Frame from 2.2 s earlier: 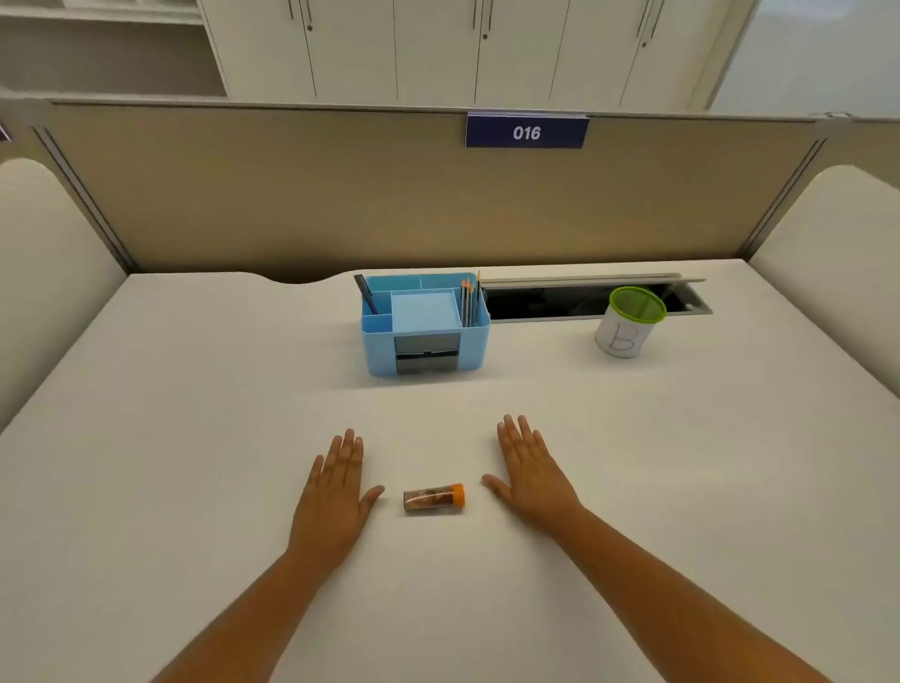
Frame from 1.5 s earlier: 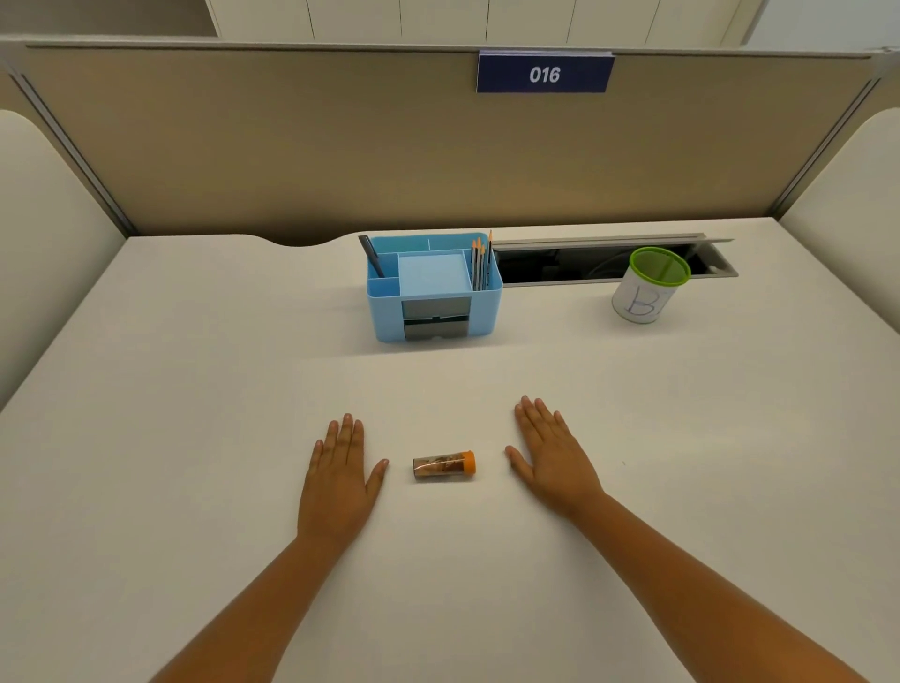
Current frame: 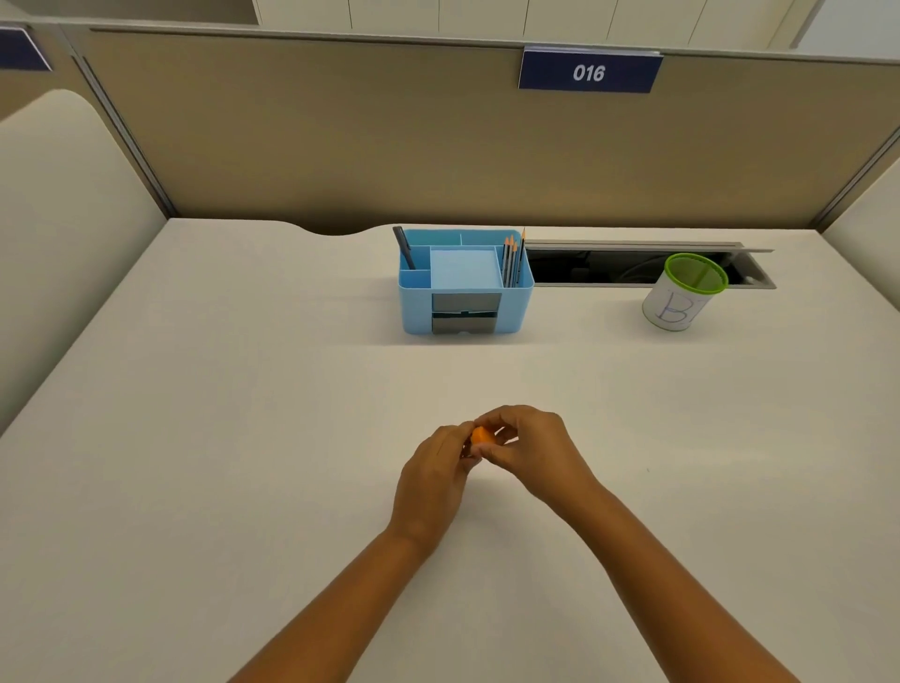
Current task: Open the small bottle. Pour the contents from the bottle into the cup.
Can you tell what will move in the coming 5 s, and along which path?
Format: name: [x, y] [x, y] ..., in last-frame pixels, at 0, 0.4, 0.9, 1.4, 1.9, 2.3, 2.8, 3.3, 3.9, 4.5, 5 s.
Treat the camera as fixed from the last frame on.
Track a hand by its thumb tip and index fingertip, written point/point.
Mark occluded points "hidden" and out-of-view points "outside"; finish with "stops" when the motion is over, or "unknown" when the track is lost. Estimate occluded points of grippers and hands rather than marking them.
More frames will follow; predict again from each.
small clear bottle: [465, 449] [473, 452] [486, 459] [485, 448] [484, 436] [483, 426] [456, 450] [464, 443] [498, 419] [659, 306] [724, 258]
orange bottle cap: [481, 437] [490, 445] [500, 425] [511, 428] [501, 424] [521, 398] [507, 447] [500, 457] stops
left hand: [483, 455]/[480, 427] [487, 464]/[490, 434] [509, 448]/[515, 437] [518, 447]/[519, 439] [493, 430]/[496, 452] [505, 410]/[494, 431] [477, 456]/[470, 455] [481, 446]/[481, 427] [513, 420]/[514, 390] [519, 468]/[490, 399] [521, 468]/[503, 404]
right hand: [472, 444]/[471, 426] [479, 453]/[480, 432] [475, 415]/[497, 420] [480, 420]/[506, 433] [476, 408]/[500, 431] [518, 360]/[524, 390] [497, 456]/[512, 456] [488, 469]/[500, 434] [513, 428]/[489, 426] [695, 311]/[686, 303] [744, 256]/[760, 260]

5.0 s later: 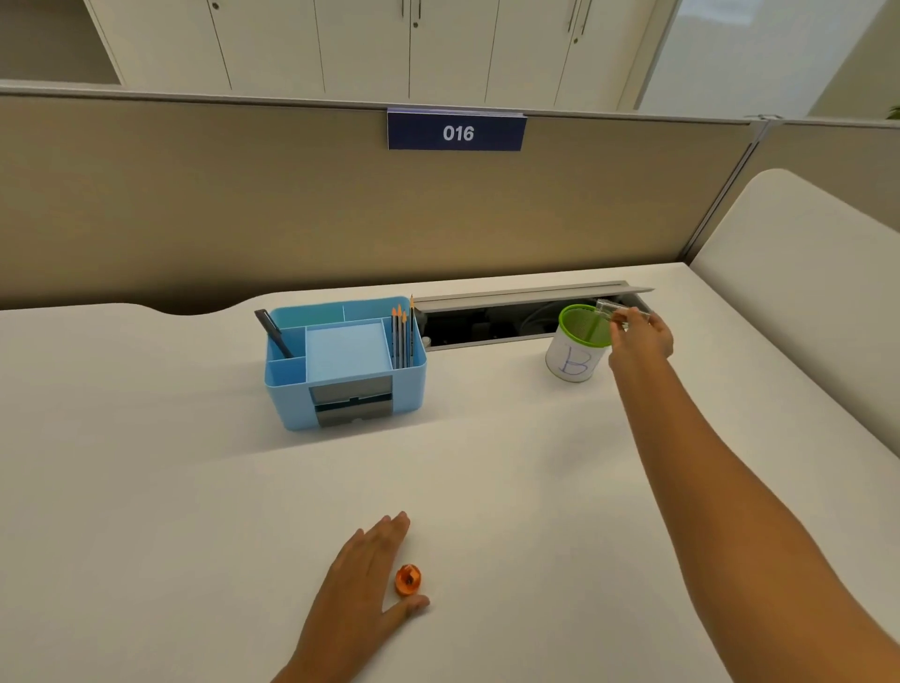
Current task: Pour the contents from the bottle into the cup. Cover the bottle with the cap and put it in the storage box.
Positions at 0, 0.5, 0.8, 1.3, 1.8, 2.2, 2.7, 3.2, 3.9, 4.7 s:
small clear bottle: [612, 311] [619, 306] [618, 299] [613, 296] [499, 407] [410, 541] [397, 564] [404, 547] [394, 560] [381, 581]
orange bottle cap: [408, 579] [408, 579] [408, 579] [408, 579] [404, 565] [362, 557] [355, 571] [352, 554] [347, 567] [342, 590]
left hand: [431, 596]/[404, 512] [434, 593]/[412, 517] [435, 593]/[413, 519] [435, 595]/[411, 532] [421, 579]/[413, 546] [375, 567]/[372, 533] [376, 576]/[367, 527] [373, 554]/[362, 531] [357, 559]/[369, 547] [357, 588]/[357, 570]
right hand: [628, 310]/[643, 311] [622, 304]/[642, 295] [619, 298]/[634, 283] [614, 293]/[625, 274] [513, 412]/[509, 408] [433, 536]/[434, 526] [403, 557]/[424, 528] [417, 540]/[436, 509] [399, 522]/[414, 554] [388, 566]/[388, 555]

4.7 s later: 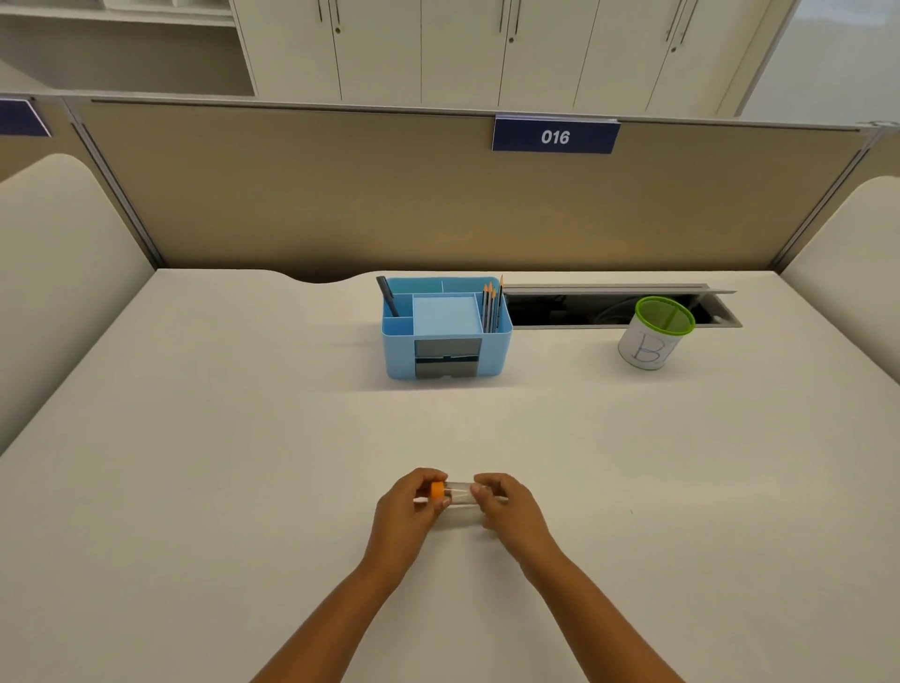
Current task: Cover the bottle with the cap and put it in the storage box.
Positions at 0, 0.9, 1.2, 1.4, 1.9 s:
small clear bottle: [467, 493] [454, 347] [463, 315] [463, 313] [462, 322]
orange bottle cap: [437, 491] [424, 346] [434, 314] [436, 312] [436, 321]
left hand: [447, 495]/[451, 478] [427, 343]/[414, 327] [435, 311]/[420, 294] [435, 308]/[420, 293] [436, 319]/[419, 303]
right hand: [473, 482]/[472, 478] [470, 353]/[475, 330] [470, 328]/[484, 308] [468, 325]/[485, 307] [466, 330]/[480, 316]

